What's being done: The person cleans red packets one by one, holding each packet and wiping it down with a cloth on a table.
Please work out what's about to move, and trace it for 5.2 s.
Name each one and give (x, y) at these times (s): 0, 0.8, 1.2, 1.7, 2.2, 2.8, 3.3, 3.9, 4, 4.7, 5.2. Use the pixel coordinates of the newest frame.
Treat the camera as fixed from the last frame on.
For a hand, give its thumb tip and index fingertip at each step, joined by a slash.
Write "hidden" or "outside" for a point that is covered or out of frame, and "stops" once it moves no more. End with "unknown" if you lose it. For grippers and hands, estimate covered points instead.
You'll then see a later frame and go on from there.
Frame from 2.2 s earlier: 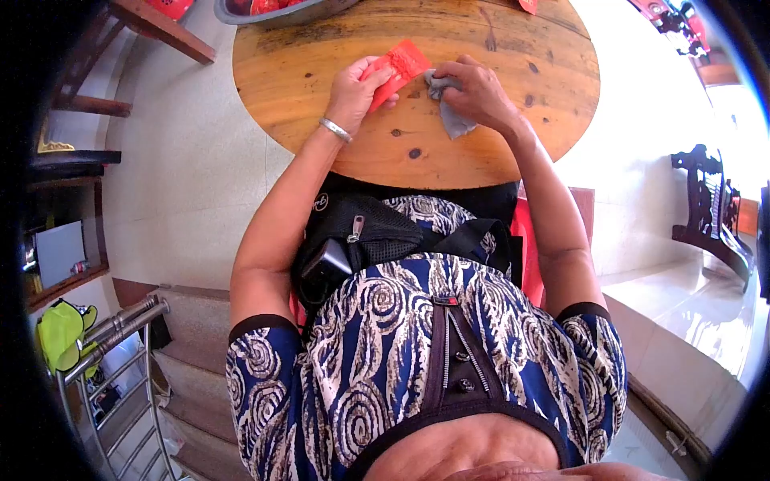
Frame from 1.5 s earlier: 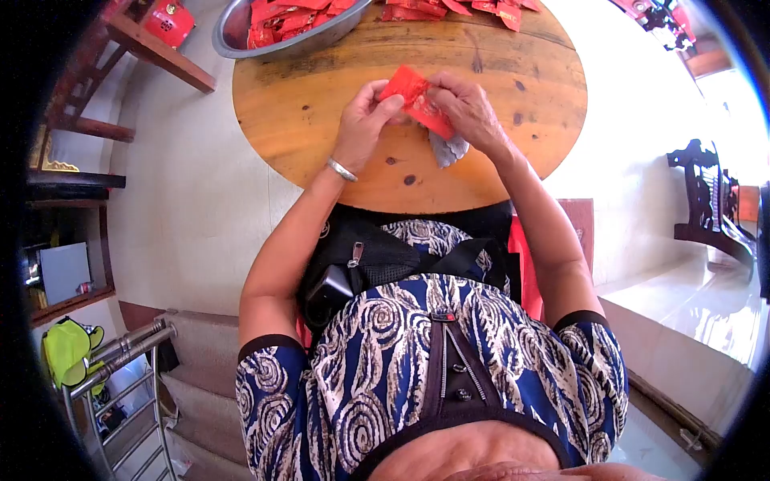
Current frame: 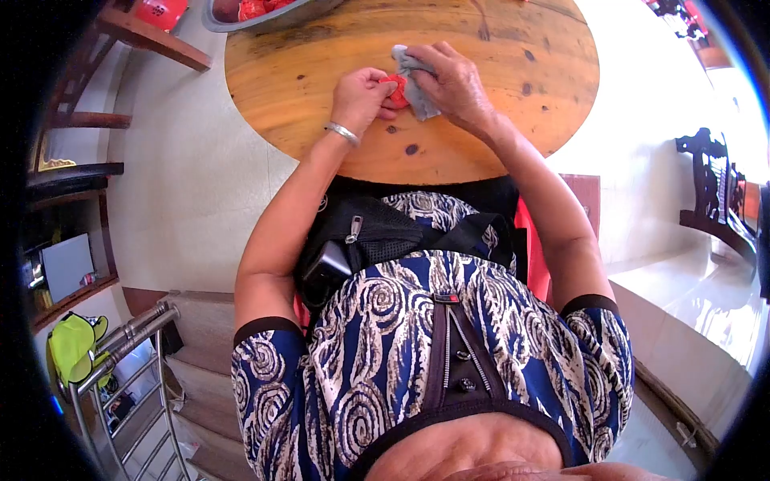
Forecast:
red packet: (398, 90) (410, 88) (415, 83) (404, 91) (418, 81) (397, 92) (415, 83) (404, 89) (409, 87) (412, 80) (416, 72)
grey cloth: (415, 84) (430, 84) (446, 65) (423, 97) (454, 65) (412, 93) (448, 81) (424, 93) (432, 87) (442, 82) (447, 77)
right hand: (418, 71)/(410, 53) (432, 73)/(427, 63) (453, 53)/(445, 38) (424, 84)/(417, 72) (460, 55)/(455, 42) (417, 80)/(409, 68) (453, 65)/(446, 54) (430, 78)/(419, 64) (438, 72)/(428, 58) (444, 66)/(441, 54) (456, 58)/(451, 46)

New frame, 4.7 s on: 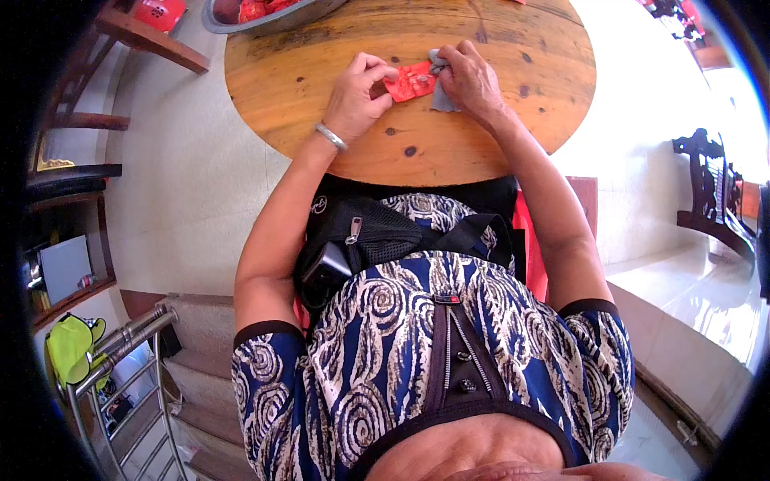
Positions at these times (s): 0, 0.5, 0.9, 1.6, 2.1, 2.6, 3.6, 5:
red packet: (411, 82) (416, 74) (407, 71) (399, 88) (409, 83) (393, 91) (435, 66) (390, 89)
grey cloth: (442, 84) (446, 79) (446, 60) (418, 90) (444, 75) (410, 94) (398, 102) (409, 99)
left hand: (388, 95)/(396, 77) (385, 81)/(390, 73) (387, 71)/(386, 72) (389, 83)/(389, 86) stops
right hand: (443, 68)/(440, 56) (455, 60)/(450, 48) (459, 49)/(456, 31) (421, 78)/(413, 67) (453, 59)/(445, 45) (413, 81)/(402, 66) (403, 90)/(391, 77) (415, 82)/(402, 68)

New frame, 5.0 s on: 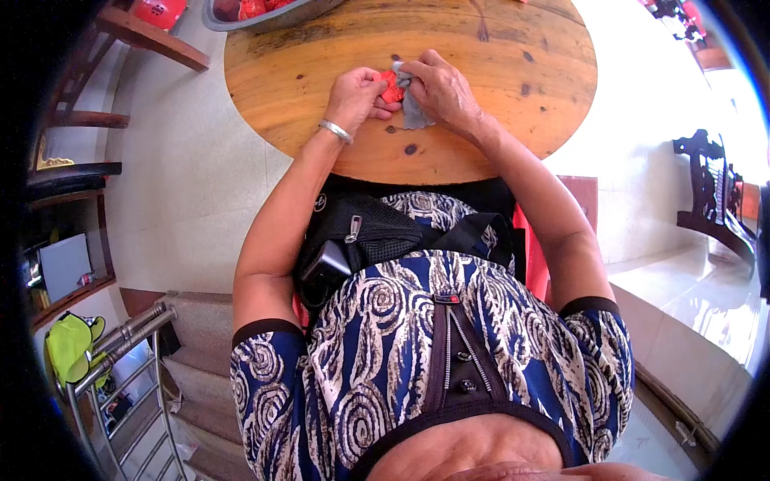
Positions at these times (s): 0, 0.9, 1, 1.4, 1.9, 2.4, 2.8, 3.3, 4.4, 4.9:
red packet: (391, 87) (392, 88) (392, 87) (403, 83) (392, 56) (409, 53) (391, 18) hidden hidden hidden
grey cloth: (410, 97) (408, 93) (409, 93) (427, 79) (447, 83) (441, 105) stops
left hand: (387, 78)/(389, 82) (386, 79)/(388, 82) (387, 79)/(389, 82) (387, 78)/(387, 81) (362, 63)/(364, 65) (371, 58)/(375, 58) (348, 53)/(362, 57) (372, 62)/(373, 64) (380, 70)/(376, 67) (381, 66)/(377, 63)
right hand: (416, 80)/(403, 66) (414, 79)/(401, 66) (413, 76)/(400, 64) (431, 65)/(422, 55) (457, 67)/(451, 53) (433, 57)/(430, 56) (416, 15)/(410, 18) outside outside outside

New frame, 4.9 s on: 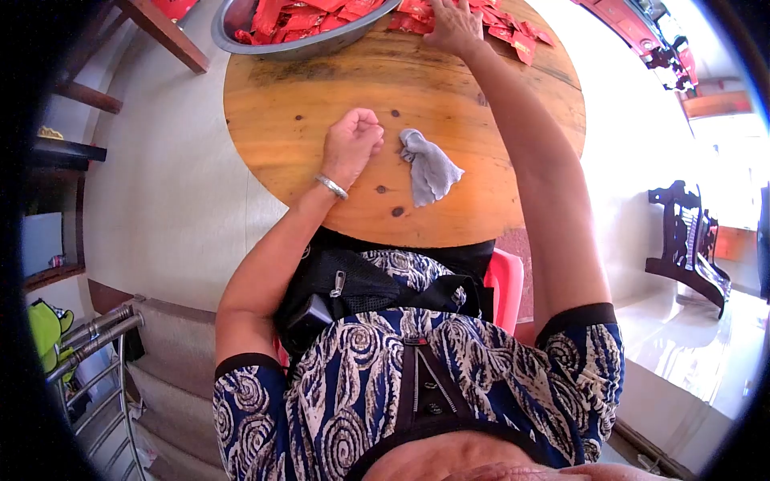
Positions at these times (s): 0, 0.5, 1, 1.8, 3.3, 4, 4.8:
grey cloth: (428, 167) (428, 167) (428, 167) (428, 167) (428, 167) (437, 169) (400, 159)
red packet: hidden hidden (472, 58) (466, 89) (406, 126) (397, 130) (388, 152)
small bunch of red packets: (421, 16) (425, 18) (411, 43) (426, 81) stops
left hand: (380, 128)/(377, 124) (382, 130)/(381, 127) (380, 129)/(378, 126) (380, 129)/(377, 124) (378, 123)/(382, 123) (373, 131)/(368, 139) (389, 145)/(389, 150)
right hand: (423, 39)/(435, 1) (431, 30)/(438, 4) (440, 73)/(428, 51) (475, 95)/(487, 81) (442, 112)/(446, 108) (435, 157)/(428, 140) (408, 151)/(402, 139)

